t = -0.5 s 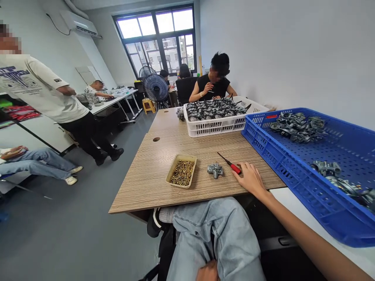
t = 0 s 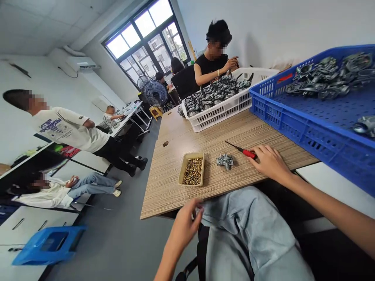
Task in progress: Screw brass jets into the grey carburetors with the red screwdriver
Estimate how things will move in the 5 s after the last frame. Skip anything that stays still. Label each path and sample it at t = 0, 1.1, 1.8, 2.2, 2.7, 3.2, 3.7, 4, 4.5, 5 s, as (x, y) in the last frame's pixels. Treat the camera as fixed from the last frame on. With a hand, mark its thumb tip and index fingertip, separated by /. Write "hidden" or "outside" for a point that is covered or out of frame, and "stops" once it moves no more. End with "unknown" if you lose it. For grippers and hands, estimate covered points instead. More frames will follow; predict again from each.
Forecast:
left hand: (202, 210)/(204, 202) (191, 179)/(194, 179) (191, 180)/(193, 181) (190, 179)/(192, 179) (200, 165)/(199, 168) (220, 169)/(217, 170) (225, 177)/(223, 175) (226, 176)/(226, 176) (224, 169)/(226, 167) (224, 167)/(227, 165)

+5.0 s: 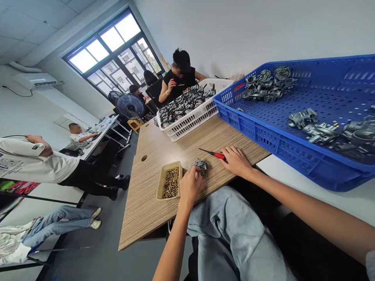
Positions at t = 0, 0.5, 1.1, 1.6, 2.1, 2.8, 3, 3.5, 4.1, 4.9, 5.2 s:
red-handled screwdriver: (214, 154) (214, 154) (214, 154) (214, 154) (214, 154) (209, 154) (208, 161) (206, 165) (204, 166) (201, 167) (201, 167)
left hand: (199, 174)/(201, 171) (199, 171)/(201, 169) (200, 172)/(199, 165) (203, 173)/(198, 164) (204, 174)/(193, 162) (201, 172)/(192, 165) stops
right hand: (221, 159)/(221, 154) (221, 159)/(221, 154) (221, 159)/(221, 154) (221, 159)/(221, 155) (220, 159)/(220, 156) (217, 154)/(211, 150) (219, 160)/(210, 156) (223, 165)/(205, 167) (219, 164)/(203, 168) (216, 162)/(201, 169) (216, 164)/(200, 169)

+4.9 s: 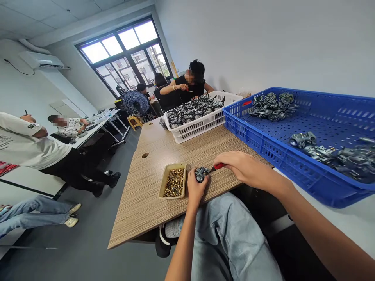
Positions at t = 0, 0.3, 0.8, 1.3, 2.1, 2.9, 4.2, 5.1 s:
red-handled screwdriver: (214, 168) (214, 168) (214, 168) (215, 165) (216, 165) (215, 170) (224, 186) (221, 203)
right hand: (230, 165)/(216, 169) (230, 166)/(215, 170) (231, 166)/(215, 170) (229, 161)/(217, 164) (230, 161)/(218, 164) (216, 169)/(224, 170) (226, 194)/(232, 190) (224, 205)/(224, 213)

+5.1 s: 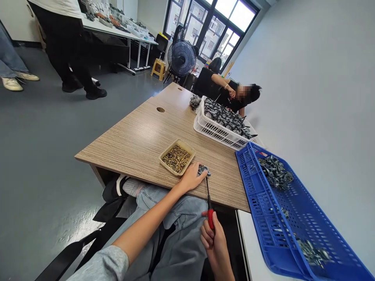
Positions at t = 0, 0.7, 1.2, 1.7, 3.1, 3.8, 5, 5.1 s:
red-handled screwdriver: (210, 207) (207, 207) (209, 207) hidden (206, 208) (221, 203) (221, 208) (221, 208)
right hand: (215, 211)/(203, 215) (209, 215)/(202, 220) (214, 214)/(208, 225) unknown

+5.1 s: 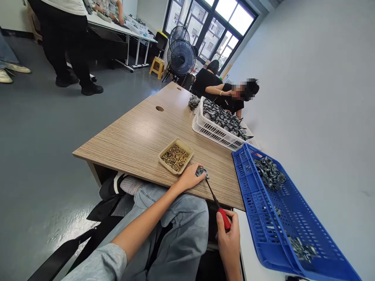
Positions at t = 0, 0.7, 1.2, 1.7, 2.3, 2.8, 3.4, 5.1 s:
red-handled screwdriver: (219, 206) (225, 203) (223, 202) (222, 201) (215, 203) (212, 205) (204, 205) hidden
right hand: (220, 214)/(221, 212) (230, 213)/(228, 199) (228, 211)/(225, 198) (228, 211)/(226, 196) (215, 214)/(214, 204) (211, 213)/(210, 206) (207, 213)/(198, 210) unknown

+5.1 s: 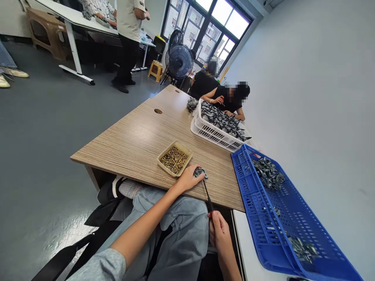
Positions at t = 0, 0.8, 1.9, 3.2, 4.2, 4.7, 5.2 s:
red-handled screwdriver: hidden (208, 209) (216, 206) hidden (210, 207) (215, 204) (212, 206)

